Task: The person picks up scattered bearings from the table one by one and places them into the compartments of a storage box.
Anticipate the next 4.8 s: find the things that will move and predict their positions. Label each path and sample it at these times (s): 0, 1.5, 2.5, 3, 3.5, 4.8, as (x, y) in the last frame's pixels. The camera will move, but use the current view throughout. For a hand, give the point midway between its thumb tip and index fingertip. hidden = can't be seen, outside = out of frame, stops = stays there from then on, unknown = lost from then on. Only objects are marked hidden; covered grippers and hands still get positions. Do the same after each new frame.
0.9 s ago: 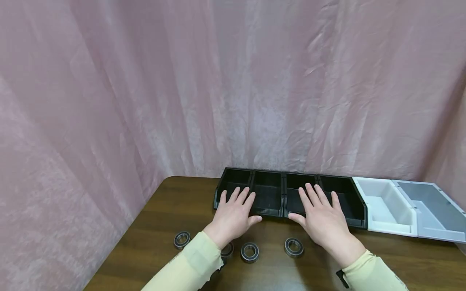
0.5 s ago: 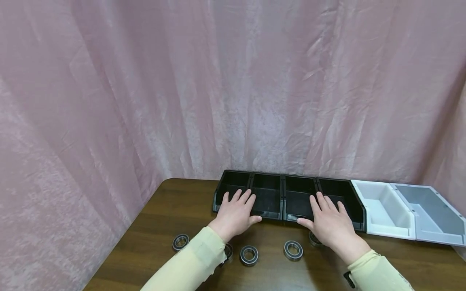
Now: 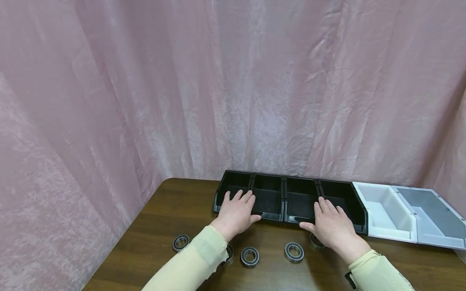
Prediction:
row of linked black, white and gray storage bins: (320, 203) (299, 202) (298, 202) (298, 202) (290, 201) (272, 202)
left hand: (255, 206) (234, 205) (263, 208) (265, 207) (258, 205) (240, 204)
right hand: (306, 213) (284, 215) (317, 212) (320, 212) (312, 213) (294, 215)

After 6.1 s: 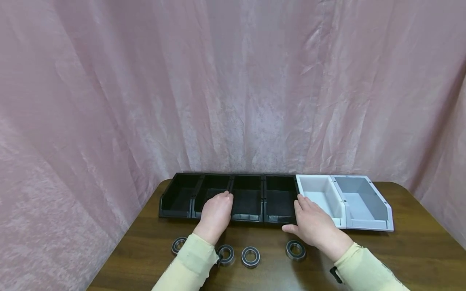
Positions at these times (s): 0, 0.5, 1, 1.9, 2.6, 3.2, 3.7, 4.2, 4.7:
right hand: (287, 214) (291, 212) (311, 216) (344, 238) (358, 253) (366, 261) (369, 270) stops

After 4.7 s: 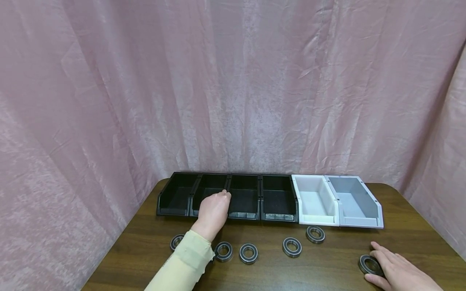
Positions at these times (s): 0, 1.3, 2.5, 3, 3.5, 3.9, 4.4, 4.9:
metal ball bearing with black seal: (371, 264) (371, 258) (371, 236) (368, 226) (363, 216) (360, 210) (359, 207) (356, 203)
right hand: (362, 265) (363, 256) (361, 237) (362, 231) (356, 220) (357, 214) (357, 210) (354, 205)

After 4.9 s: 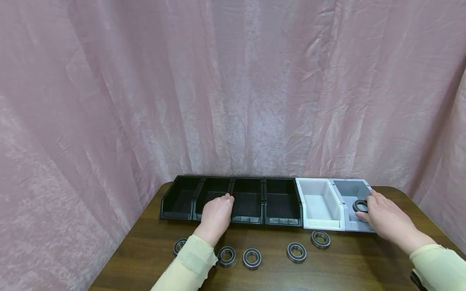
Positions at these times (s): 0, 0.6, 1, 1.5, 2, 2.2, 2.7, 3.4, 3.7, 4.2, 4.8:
metal ball bearing with black seal: (362, 207) (358, 206) (357, 206) (356, 207) (356, 208) (355, 209) (356, 212) stops
right hand: (361, 209) (357, 206) (356, 206) (355, 207) (354, 209) (354, 210) (353, 216) (353, 216) (356, 214) (351, 209) (351, 202)

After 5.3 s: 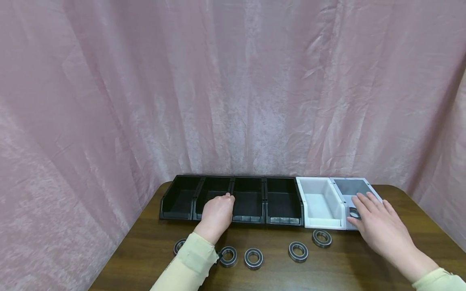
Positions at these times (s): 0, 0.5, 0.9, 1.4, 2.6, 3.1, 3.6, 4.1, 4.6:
right hand: (347, 208) (334, 223) (327, 232) (323, 241) (319, 254) (320, 254) (318, 250) (317, 246) (317, 242)

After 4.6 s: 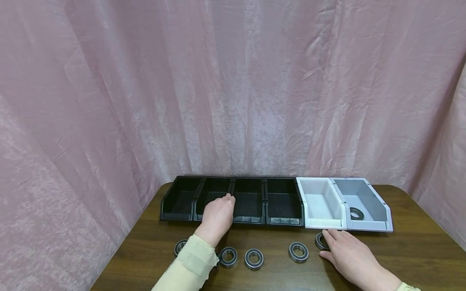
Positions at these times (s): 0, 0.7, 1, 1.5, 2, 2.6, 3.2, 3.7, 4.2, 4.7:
metal ball bearing with black seal: (325, 241) (325, 242) (325, 241) (325, 241) (326, 240) (330, 234) (329, 218) (325, 207) (322, 201) (320, 200)
right hand: (317, 242) (319, 246) (319, 246) (319, 246) (321, 247) (324, 238) (323, 223) (321, 213) (318, 206) (316, 204)

